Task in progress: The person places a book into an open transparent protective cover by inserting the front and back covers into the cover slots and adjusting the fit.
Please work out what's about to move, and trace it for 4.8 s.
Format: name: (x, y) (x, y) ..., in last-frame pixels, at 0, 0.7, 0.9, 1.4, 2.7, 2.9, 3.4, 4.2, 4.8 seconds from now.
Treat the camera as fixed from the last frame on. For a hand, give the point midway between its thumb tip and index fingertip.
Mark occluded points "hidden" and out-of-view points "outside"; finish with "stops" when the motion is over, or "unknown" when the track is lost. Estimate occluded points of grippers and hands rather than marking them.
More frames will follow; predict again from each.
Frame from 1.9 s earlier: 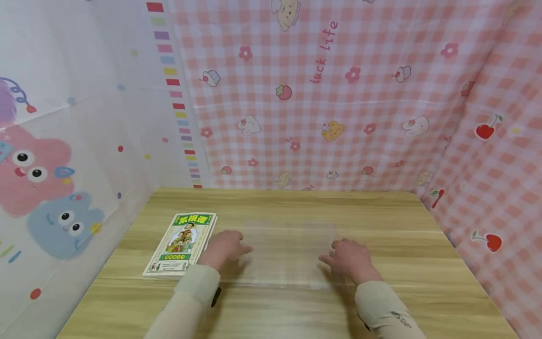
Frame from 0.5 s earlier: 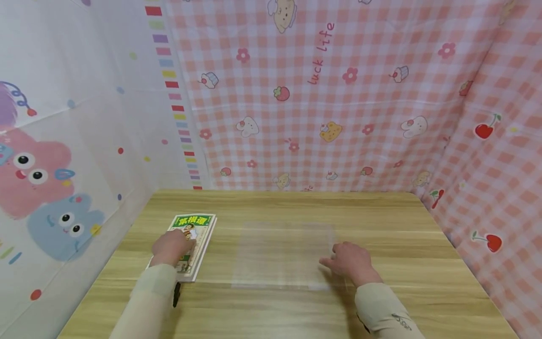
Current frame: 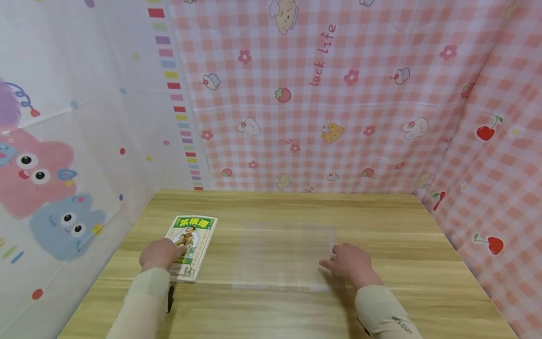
paperback book with green and cream illustrated cover: (186, 248) (187, 248) (186, 248) (190, 242) (256, 204) (271, 209) (311, 234) (314, 252) (316, 254)
left hand: (182, 251) (180, 251) (178, 251) (179, 247) (239, 206) (254, 210) (290, 232) (295, 248) (290, 249)
right hand: (324, 255) (325, 256) (325, 255) (325, 255) (329, 257) (332, 255) (350, 254) (352, 256) (338, 251)

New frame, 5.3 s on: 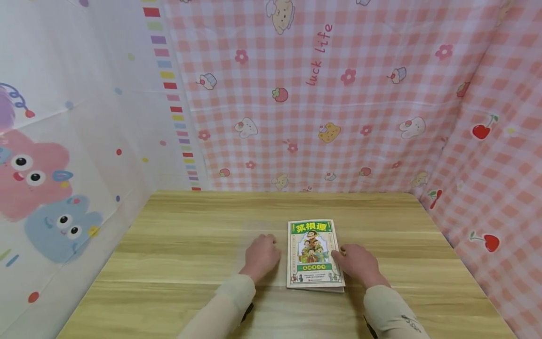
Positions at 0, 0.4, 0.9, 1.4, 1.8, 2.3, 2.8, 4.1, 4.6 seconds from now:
paperback book with green and cream illustrated cover: (313, 252) (314, 252) (313, 251) (312, 250) (311, 249) (309, 250) (306, 251) (299, 254) (298, 255)
left hand: (275, 243) (264, 242) (261, 239) unknown
right hand: (333, 248) (332, 246) (330, 244) (327, 240) (326, 225) (319, 220) (312, 221) (291, 221) (278, 230)

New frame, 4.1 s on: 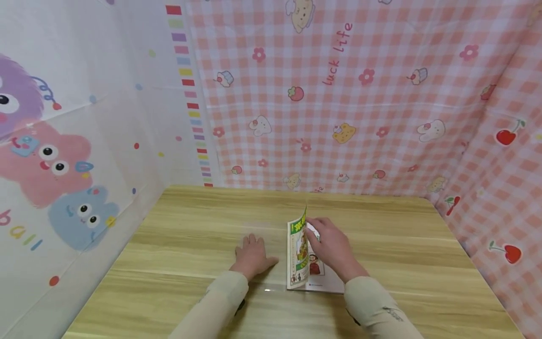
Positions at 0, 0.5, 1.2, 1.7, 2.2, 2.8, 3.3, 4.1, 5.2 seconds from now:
transparent plastic book cover: (279, 254) (279, 254) (271, 251) (266, 248) (267, 249) (266, 249) (264, 248) hidden (254, 234)
right hand: (302, 221) (289, 229) (281, 239) (277, 243) (277, 246) (274, 248) (272, 249) (269, 247) (266, 249)

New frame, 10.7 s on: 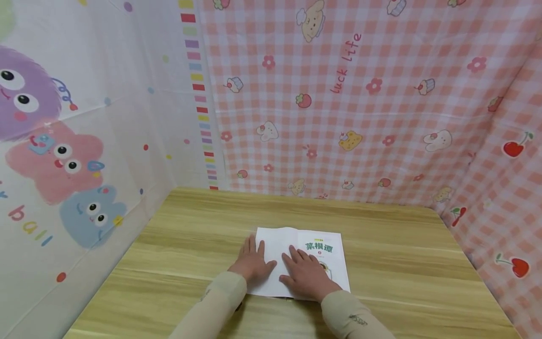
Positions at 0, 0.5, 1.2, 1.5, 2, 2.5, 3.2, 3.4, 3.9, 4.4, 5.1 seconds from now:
transparent plastic book cover: hidden hidden hidden hidden hidden (325, 299) (323, 295) (323, 294) (323, 290) (324, 284) (324, 284)

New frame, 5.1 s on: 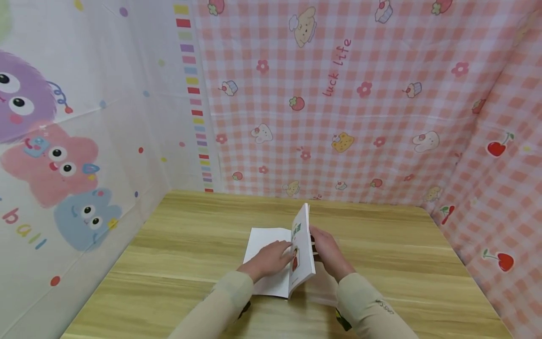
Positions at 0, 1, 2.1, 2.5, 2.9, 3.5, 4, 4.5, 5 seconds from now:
paperback book with green and cream illustrated cover: (290, 258) (284, 256) (280, 259) (280, 259) (279, 258) (277, 259) (275, 259) (273, 261) (271, 262)
transparent plastic book cover: (317, 285) (317, 285) (317, 285) (317, 285) (317, 285) (317, 285) (312, 267) stops
left hand: (292, 245) (279, 221) (260, 224) (281, 235) (290, 238) unknown
right hand: (302, 226) (306, 234) (309, 242) (307, 239) (305, 240) (306, 244) (312, 253) stops

